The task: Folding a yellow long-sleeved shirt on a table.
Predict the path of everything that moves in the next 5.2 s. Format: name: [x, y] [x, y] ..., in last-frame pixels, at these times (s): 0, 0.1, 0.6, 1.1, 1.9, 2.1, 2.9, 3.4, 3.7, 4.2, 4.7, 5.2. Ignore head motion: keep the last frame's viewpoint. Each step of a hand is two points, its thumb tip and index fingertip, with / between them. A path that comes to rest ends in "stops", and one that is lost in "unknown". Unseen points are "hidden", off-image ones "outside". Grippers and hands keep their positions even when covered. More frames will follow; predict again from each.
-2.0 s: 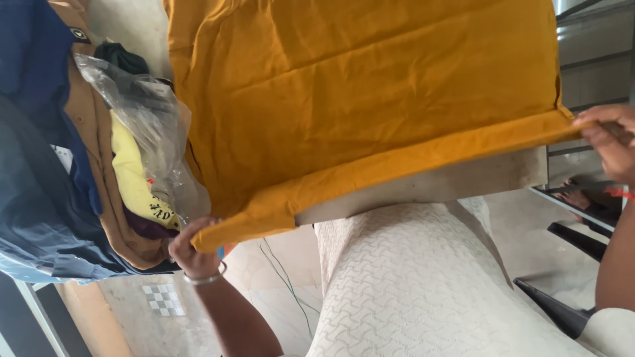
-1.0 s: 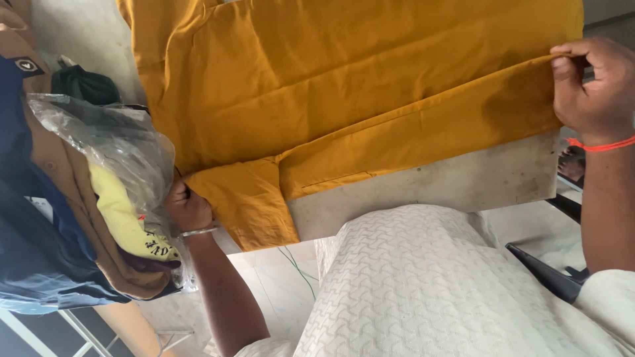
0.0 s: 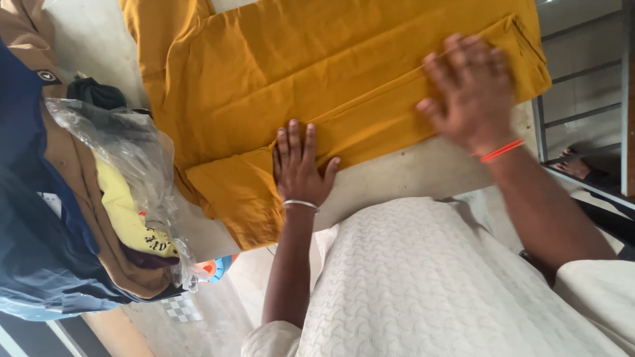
mustard yellow long-sleeved shirt: [332, 84] [330, 87] [328, 86] [320, 87] [333, 89] [335, 92] [325, 103] [330, 88] [326, 94] [335, 90] [332, 87] [332, 93]
left hand: [336, 160]/[310, 125] [336, 164]/[307, 128] [354, 147]/[341, 114] [358, 146]/[337, 107] [326, 162]/[313, 133] [344, 162]/[336, 130] [329, 171]/[303, 143] [351, 158]/[327, 125] [334, 168]/[307, 140] [345, 163]/[323, 132] [331, 174]/[306, 146] [244, 221]/[232, 214]
right hand: [420, 102]/[429, 56] [449, 85]/[468, 38] [353, 145]/[348, 107] [457, 67]/[479, 21] [492, 78]/[538, 39] [404, 129]/[405, 97] [486, 86]/[532, 42] [425, 114]/[439, 71] [455, 100]/[489, 54] [423, 112]/[429, 75] [458, 101]/[485, 60] [477, 87]/[516, 49]

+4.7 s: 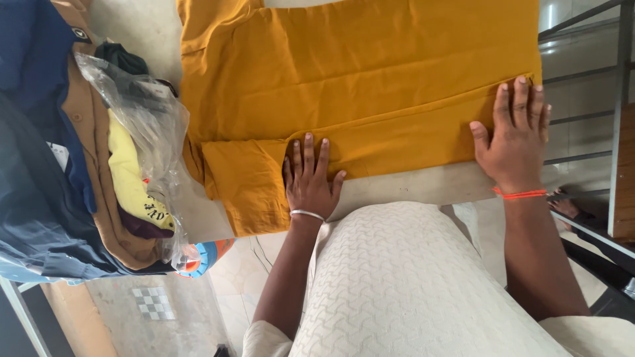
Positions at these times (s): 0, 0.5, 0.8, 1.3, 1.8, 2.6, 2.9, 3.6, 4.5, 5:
mustard yellow long-sleeved shirt: [357, 89] [353, 97] [349, 90] [359, 102] [351, 90] [341, 105] [341, 100] [351, 109] [360, 111] [360, 109]
left hand: [342, 173]/[322, 142] [249, 205]/[239, 195] [297, 177]/[273, 142] [283, 173]/[237, 150] [254, 222]/[235, 221] [229, 203]/[233, 177] [219, 213]/[219, 191] [252, 170]/[226, 164] [287, 146]/[276, 141] [280, 154]/[280, 143]
right hand: [475, 122]/[506, 87] [495, 112]/[536, 83] [454, 114]/[492, 73] [381, 139]/[387, 104] [375, 134]/[381, 101] [322, 243]/[301, 203] [349, 205]/[334, 192] [470, 228]/[456, 193] [528, 122]/[519, 109] [555, 122]/[550, 110]

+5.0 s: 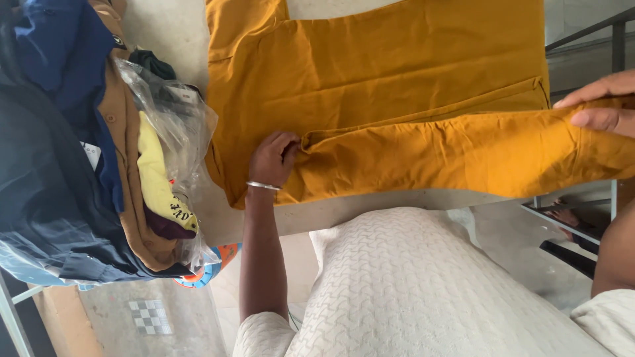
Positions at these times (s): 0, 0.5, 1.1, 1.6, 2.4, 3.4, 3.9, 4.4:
mustard yellow long-sleeved shirt: [377, 104] [376, 98] [377, 100] [380, 97] [378, 101] [380, 93] [402, 110] [405, 93]
left hand: [297, 149]/[297, 138] [296, 122]/[288, 111] [283, 161]/[278, 158] [266, 148]/[261, 148] [336, 158]/[323, 127] [270, 153]/[242, 132] [281, 154]/[255, 129] [282, 111]/[261, 79]
right hand: [570, 117]/[564, 107] [554, 91]/[554, 85] [542, 133]/[577, 80] unknown

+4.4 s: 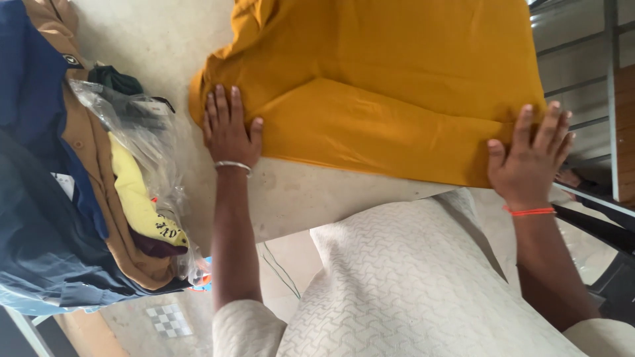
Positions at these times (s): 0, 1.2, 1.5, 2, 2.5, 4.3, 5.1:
mustard yellow long-sleeved shirt: [382, 84] [362, 79] [361, 80] [358, 79] [378, 79] [337, 50] [392, 71]
left hand: [259, 119]/[232, 89] [232, 61]/[192, 45] [246, 70]/[202, 61] [284, 81]/[237, 67] [305, 40]/[267, 2] [325, 137]/[286, 117] [299, 132]/[270, 102]
right hand: [491, 139]/[525, 108] [447, 183]/[444, 156] [447, 183]/[453, 153] [394, 156]/[386, 120] [361, 173]/[369, 135] outside [509, 107]/[505, 98]

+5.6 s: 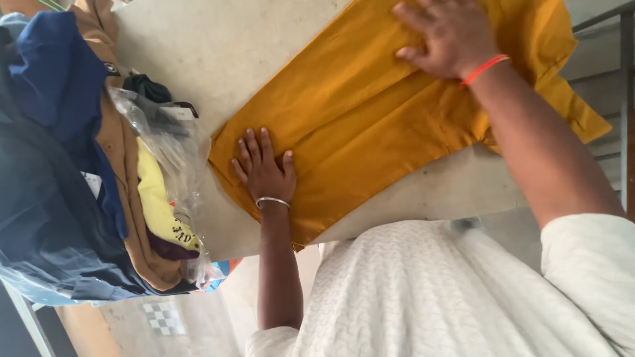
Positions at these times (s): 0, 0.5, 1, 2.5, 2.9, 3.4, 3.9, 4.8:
mustard yellow long-sleeved shirt: [407, 99] [414, 112] [414, 105] [413, 128] [405, 124] [417, 112] [403, 94] [393, 84]
left hand: [288, 152]/[262, 129] [288, 149]/[264, 125] [296, 115]/[267, 87] [300, 181]/[272, 162] [290, 191]/[262, 172] [368, 90]/[349, 57] [338, 70]/[315, 39] [328, 69]/[306, 38]
right hand: [399, 53]/[403, 10] [484, 57]/[485, 29] [426, 57]/[447, 13] [537, 193]/[579, 173] [481, 216]/[503, 169] [540, 204]/[538, 185] [552, 125]/[576, 114] [536, 109]/[555, 103]

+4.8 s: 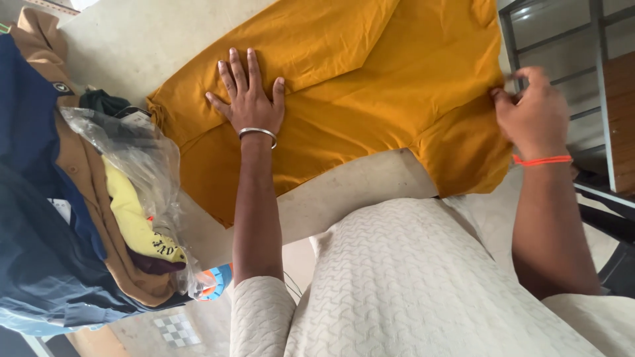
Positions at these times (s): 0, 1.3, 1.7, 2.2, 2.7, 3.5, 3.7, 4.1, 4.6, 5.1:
mustard yellow long-sleeved shirt: [347, 84] [339, 84] [346, 96] [359, 110] [360, 119] [363, 133] [363, 136] [371, 148] [380, 134] [373, 135]
left hand: [280, 79]/[251, 49] [280, 85]/[246, 57] [297, 181]/[245, 145] [298, 210]/[264, 186] [251, 238]/[250, 215] [245, 245]/[248, 231] [246, 250]/[250, 237] [241, 256]/[244, 247] [227, 197]/[217, 194] [226, 190]/[206, 179]
right hand: [493, 91]/[510, 81] [432, 93]/[462, 53] [414, 185]/[456, 128] [486, 171]/[476, 143] [462, 184]/[462, 157] [500, 192]/[474, 167] [516, 183]/[484, 159] [510, 204]/[501, 179] [482, 114]/[481, 89] [418, 135]/[432, 73]

